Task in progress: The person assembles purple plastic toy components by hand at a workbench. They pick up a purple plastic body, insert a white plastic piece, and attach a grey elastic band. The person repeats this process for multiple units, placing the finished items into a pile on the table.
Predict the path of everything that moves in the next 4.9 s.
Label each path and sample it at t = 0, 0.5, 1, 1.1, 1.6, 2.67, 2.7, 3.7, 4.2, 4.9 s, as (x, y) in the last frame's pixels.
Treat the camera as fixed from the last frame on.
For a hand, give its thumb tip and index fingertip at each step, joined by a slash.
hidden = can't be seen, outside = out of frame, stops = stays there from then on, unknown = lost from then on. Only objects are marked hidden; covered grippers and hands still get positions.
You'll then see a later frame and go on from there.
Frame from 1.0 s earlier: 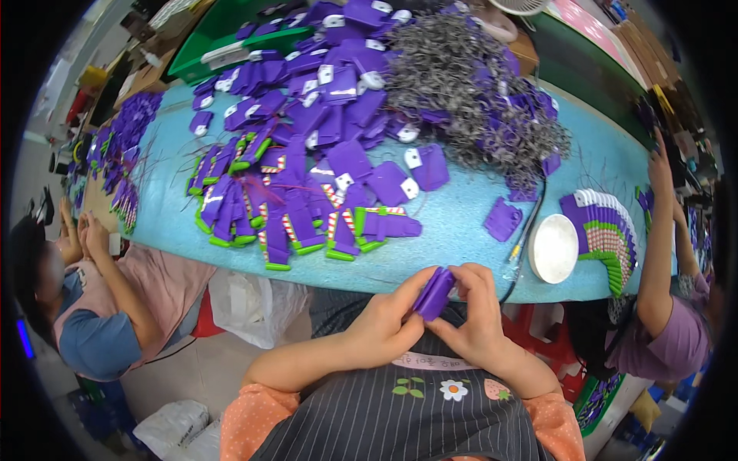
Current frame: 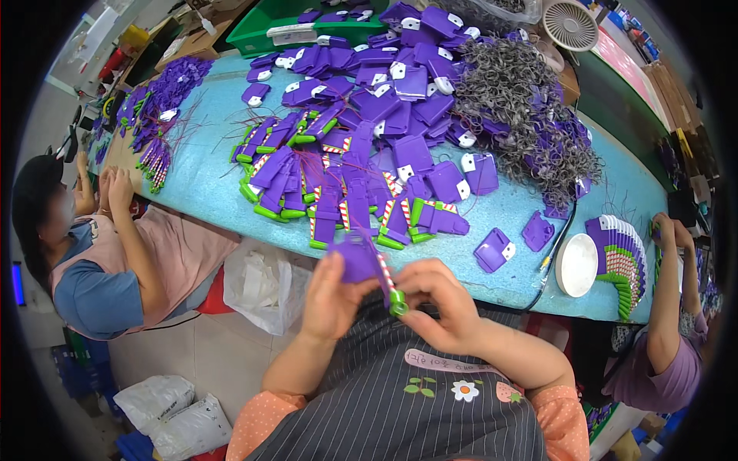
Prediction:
purple toy body with green end and striped edge: (369, 267) (454, 324) (467, 294) (473, 300) (470, 298) (479, 322) (481, 329) (480, 308) (460, 305) (485, 294)
left hand: (335, 253)/(358, 244) (460, 305)/(469, 297) (465, 295)/(474, 269) (469, 304)/(479, 279) (466, 305)/(476, 288) (474, 335)/(487, 317) (475, 340)/(489, 323) (479, 310)/(493, 291) (460, 304)/(471, 286) (487, 290)/(496, 272)
right hand: (404, 313)/(400, 288) (518, 247)/(506, 222) (500, 289)/(511, 272) (500, 287)/(511, 274) (500, 285)/(510, 282) (511, 266)/(506, 277) (512, 256)/(507, 267) (506, 306)/(492, 302) (566, 212)/(569, 213) (514, 305)/(516, 292)

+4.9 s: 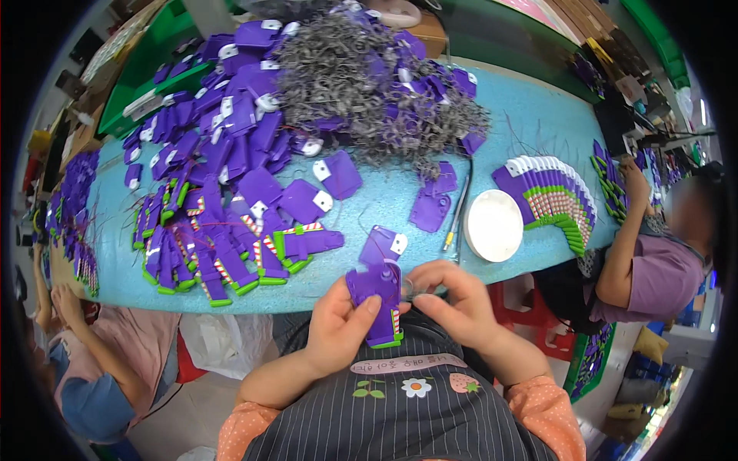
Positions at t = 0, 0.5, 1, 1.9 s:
purple toy body with green end and striped edge: (378, 303) (386, 312) (395, 318) (368, 337)
purple cover plate with white corner: (383, 247) (383, 247) (383, 247) (416, 299)
grey metal torsion spring: (409, 290) (498, 247) (418, 304) (377, 303)
left hand: (376, 300)/(385, 275) (384, 315)/(397, 288) (392, 324)/(405, 293) (369, 347)/(375, 307)
right hand: (420, 301)/(416, 288) (511, 256)/(513, 253) (430, 309)/(428, 303) (426, 298)/(429, 282)

